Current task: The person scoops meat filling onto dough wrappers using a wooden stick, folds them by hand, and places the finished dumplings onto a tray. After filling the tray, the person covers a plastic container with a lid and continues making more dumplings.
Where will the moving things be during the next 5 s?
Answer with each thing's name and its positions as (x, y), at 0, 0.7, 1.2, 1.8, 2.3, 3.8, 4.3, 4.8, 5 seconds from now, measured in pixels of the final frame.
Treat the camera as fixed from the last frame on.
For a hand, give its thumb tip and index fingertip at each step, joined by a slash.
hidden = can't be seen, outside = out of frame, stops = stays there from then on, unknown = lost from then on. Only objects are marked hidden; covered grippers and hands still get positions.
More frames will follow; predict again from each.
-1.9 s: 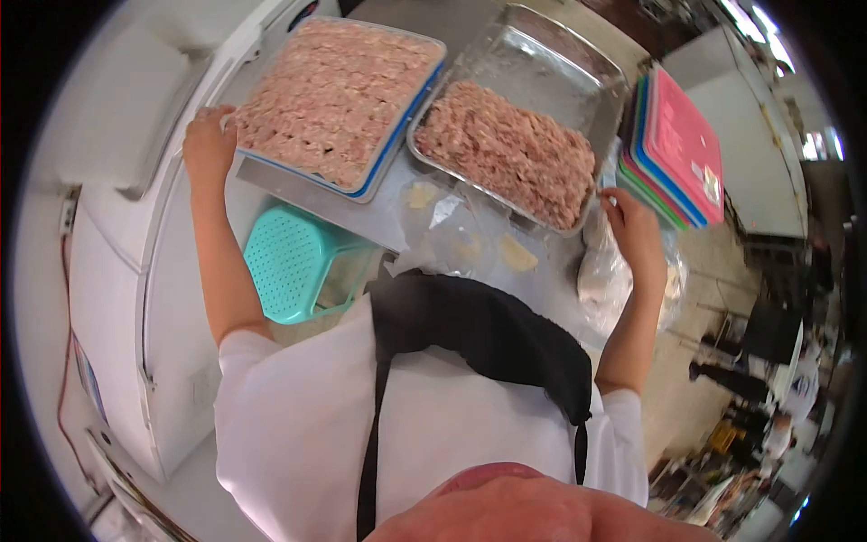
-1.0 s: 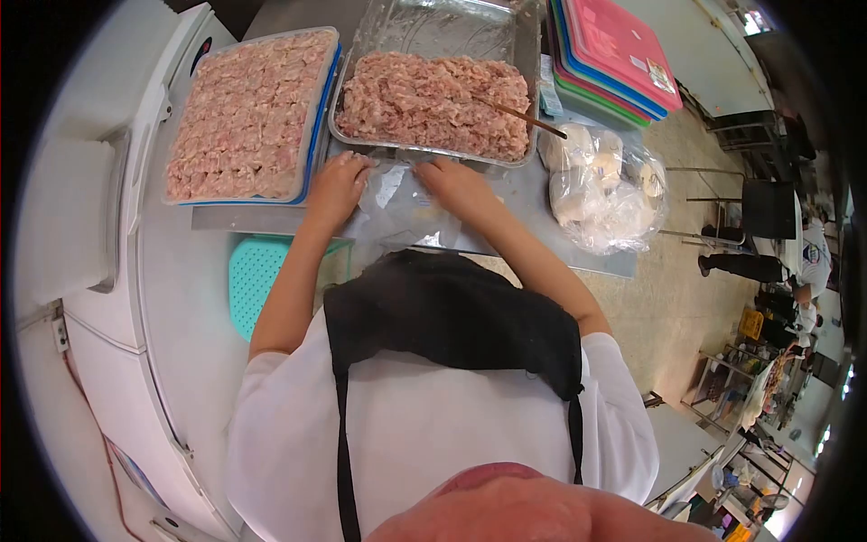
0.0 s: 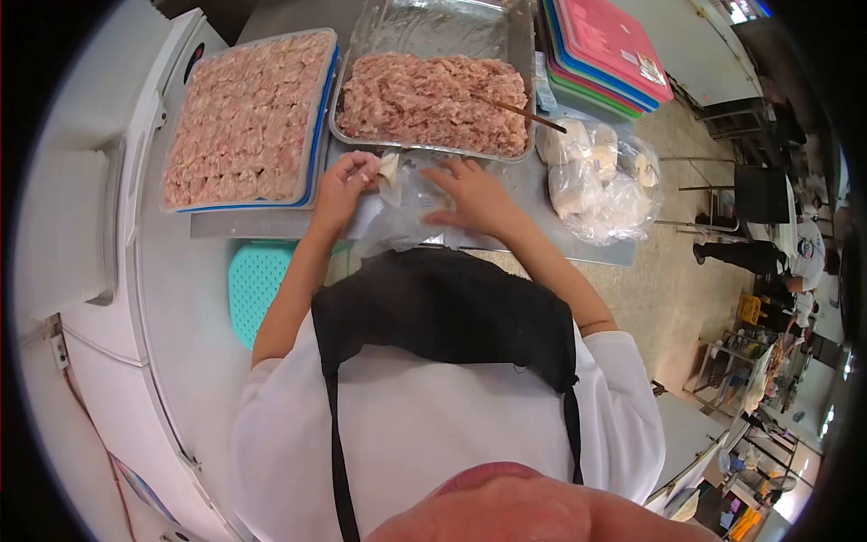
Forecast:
single dough wrapper: (389, 173) (364, 148) (445, 207) (401, 161) (447, 109) (438, 141) (400, 156) (416, 168) (420, 169)
empty clear plastic wrap: (413, 206) (472, 191) (458, 195) (496, 204) (647, 169) hidden hidden hidden hidden
left hand: (373, 166)/(376, 164) (348, 136)/(356, 125) (441, 197)/(451, 203) (410, 163)/(406, 155) (455, 100)/(460, 85) (439, 130)/(443, 119) (401, 141)/(404, 130) (419, 155)/(420, 141) (423, 156)/(422, 143)
right hand: (437, 203)/(431, 172) (491, 202)/(491, 181) (451, 215)/(454, 189) (496, 219)/(495, 200) (637, 181)/(649, 177) (634, 172)/(627, 173) (638, 186)/(633, 183) (626, 179)/(622, 174) (629, 179)/(626, 172)

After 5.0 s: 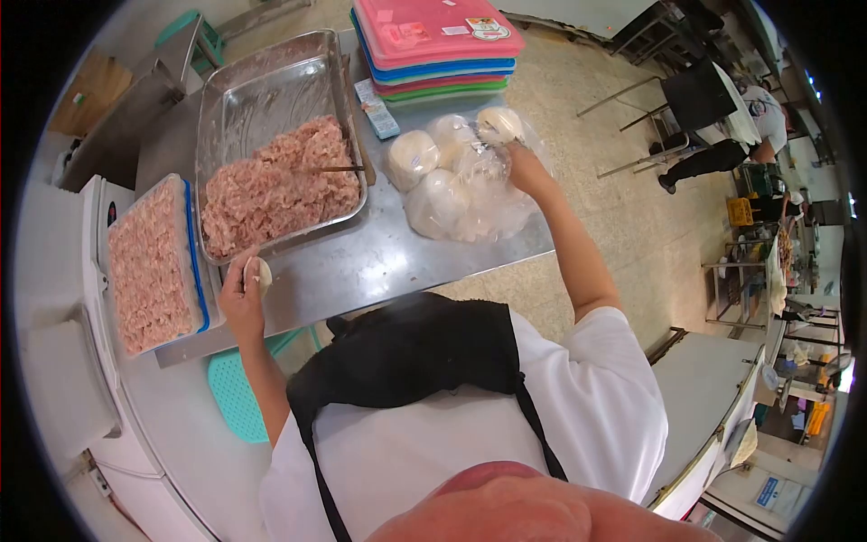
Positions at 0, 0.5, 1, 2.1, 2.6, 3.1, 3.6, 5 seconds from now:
single dough wrapper: (259, 272) (264, 278) (250, 294) (226, 285) (217, 288) (220, 278) (225, 268) (264, 287)
stack of dough wrappers in plastic: hidden hidden hidden hidden hidden (518, 182) (558, 175) (286, 283)
left hand: (252, 264)/(251, 250) (257, 268)/(258, 255) (243, 284)/(244, 271) (217, 277)/(221, 262) (210, 279)/(215, 266) (215, 271)/(218, 256) (220, 259)/(224, 246) (273, 292)/(271, 271)
right hand: (503, 159)/(499, 153) (504, 164)/(498, 158) (510, 202)/(500, 187) (485, 212)/(500, 168) (485, 208)/(490, 179) (504, 192)/(521, 178) (569, 181)/(568, 168) (301, 302)/(288, 267)

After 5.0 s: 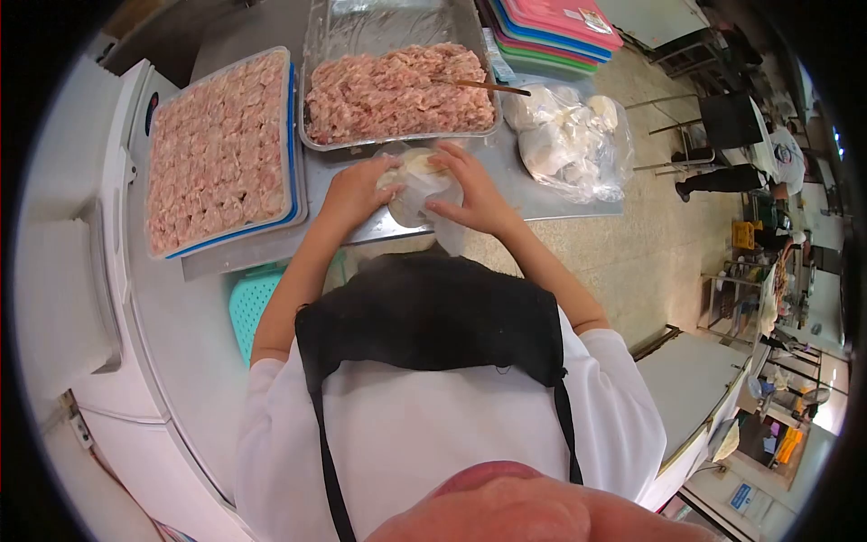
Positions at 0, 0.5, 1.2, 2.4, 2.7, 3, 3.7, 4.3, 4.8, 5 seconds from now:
single dough wrapper: (386, 180) hidden hidden (390, 210) (381, 232) (356, 235) (356, 209) (366, 170) (353, 197) (344, 194)
stack of dough wrappers in plastic: (421, 178) (423, 180) (413, 181) (444, 177) (416, 171) (403, 177) (400, 184) (402, 175) (399, 184) (399, 184)
left hand: (400, 185)/(397, 165) (392, 247)/(400, 234) (399, 236)/(392, 226) (397, 218)/(396, 208) (390, 214)/(399, 206) (364, 229)/(368, 218) (377, 215)/(364, 199) (389, 172)/(373, 158) (361, 186)/(357, 174) (340, 188)/(347, 154)
right hand: (437, 200)/(436, 160) (453, 214)/(455, 202) (411, 181)/(429, 164) (457, 176)/(440, 152) (419, 171)/(417, 153) (404, 191)/(412, 160) (428, 207)/(440, 154) (464, 173)/(456, 155) (439, 164)/(434, 145) (468, 155)/(465, 147)

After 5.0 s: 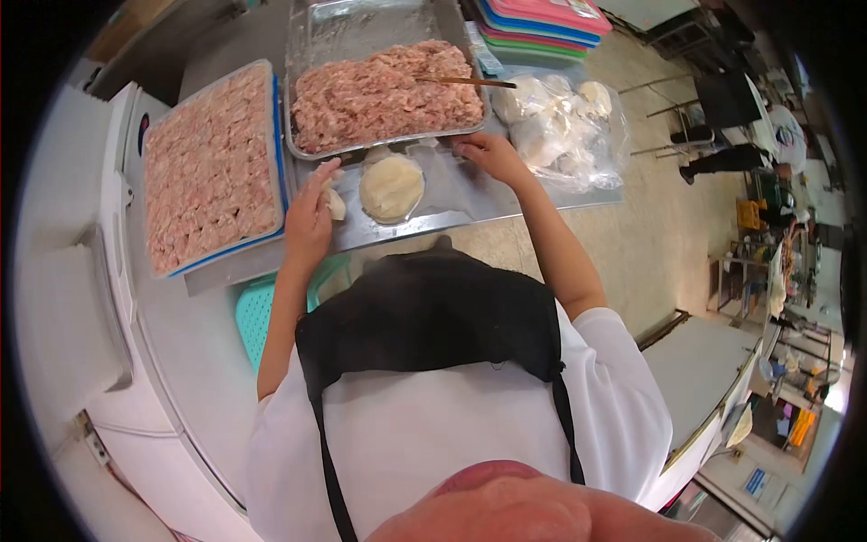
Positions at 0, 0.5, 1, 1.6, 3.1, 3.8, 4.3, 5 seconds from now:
wooden stick: (470, 81) (470, 81) (470, 81) (470, 81) hidden (380, 68) (379, 69) (395, 78)
single dough wrapper: (333, 203) (353, 171) (392, 117) (384, 106) (330, 207) (328, 115) (362, 108) (346, 85)
left hand: (329, 197)/(333, 163) (339, 166)/(342, 155) (361, 115)/(372, 98) (387, 120)/(382, 109) (338, 212)/(329, 198) (320, 118)/(310, 101) (358, 117)/(329, 113) (324, 72)/(329, 58)
right hand: (459, 152)/(455, 144) (583, 158)/(580, 152) (563, 131)/(573, 112) (598, 140)/(601, 136) (371, 135)/(374, 132) (388, 93)/(378, 93) (379, 110)/(377, 112) (410, 87)/(398, 107)

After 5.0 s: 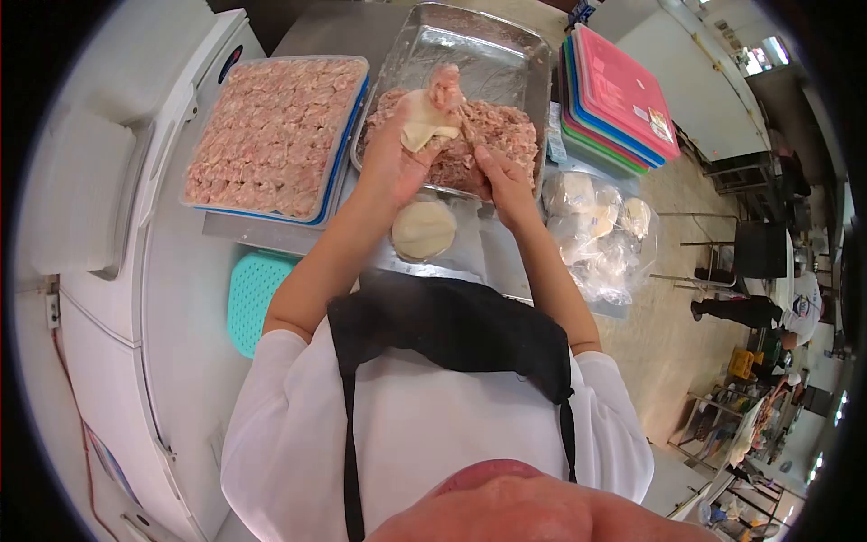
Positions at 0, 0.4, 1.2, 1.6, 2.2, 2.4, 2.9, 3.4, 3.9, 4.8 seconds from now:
wooden stick: (470, 135) (499, 159) (489, 131) (455, 141) (507, 143) (494, 147) (499, 163) (566, 138) (517, 145) (552, 173)
single dough wrapper: (427, 125) (433, 127) (451, 122) (411, 127) (429, 114) (447, 134) (465, 152) (484, 141) (472, 135) (367, 163)
left hand: (413, 105)/(423, 92) (425, 117)/(437, 104) (422, 94)/(445, 92) (362, 96)/(411, 92) (448, 128)/(432, 72) (467, 149)/(468, 94) (478, 175)/(475, 143) (506, 163)/(498, 112) (484, 162)/(476, 124) (397, 164)/(380, 142)
right hand: (479, 150)/(461, 164) (508, 162)/(504, 182) (505, 151)/(494, 165) (490, 171)/(490, 160) (532, 157)/(525, 154) (547, 179)/(536, 168) (547, 183)/(536, 169) (597, 157)/(584, 144) (567, 161)/(559, 147) (597, 128)/(596, 122)

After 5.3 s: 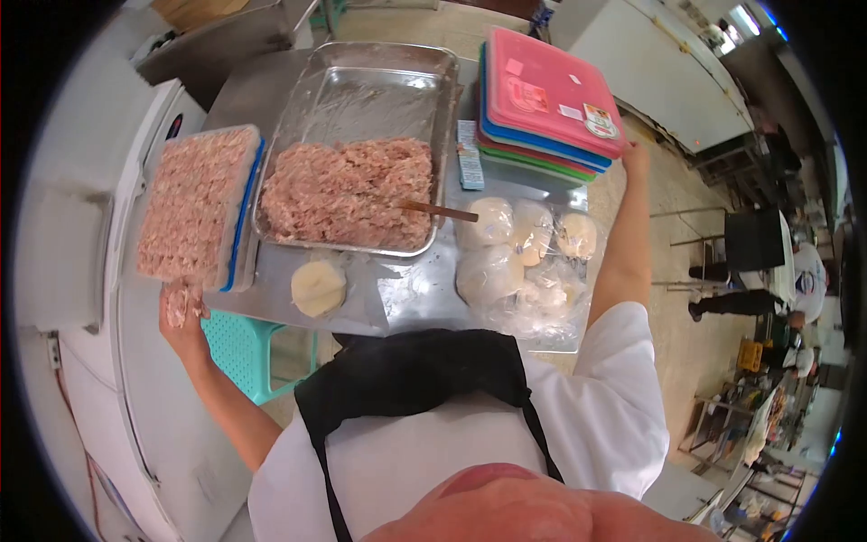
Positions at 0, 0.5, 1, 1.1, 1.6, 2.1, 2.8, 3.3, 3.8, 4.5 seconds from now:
pink plastic lid: (554, 89) (505, 50) (164, 177) (156, 202) (166, 221) (184, 210) (218, 207) (175, 208) (167, 212) (186, 150)
clear container of dumplings: (198, 206) (198, 206) (198, 206) (198, 206) (198, 206) (198, 206) (198, 206) (198, 206) (196, 213) (212, 154)
container with blue lid: (210, 214) (210, 214) (210, 214) (210, 214) (210, 214) (210, 214) hidden hidden (209, 219) (222, 162)
single dough wrapper: (183, 301) (146, 302) (95, 263) (98, 240) (136, 213) (132, 163) (192, 118) (141, 191) (129, 236) (140, 181)
left hand: (194, 289)/(184, 279) (146, 291)/(145, 282) (99, 257)/(98, 249) (103, 236)/(103, 230) (141, 215)/(136, 208) (137, 158)/(140, 158) (197, 123)/(197, 120) (146, 190)/(146, 184) (136, 236)/(131, 229) (147, 176)/(142, 171)
right hand: (621, 139)/(627, 144) (596, 91)/(597, 64) (204, 203)/(201, 192) (186, 222)/(184, 214) (192, 275)/(193, 268) (206, 136)/(214, 120) (255, 112)/(270, 119) (192, 198)/(191, 174) (178, 288)/(167, 242) (191, 215)/(172, 181)

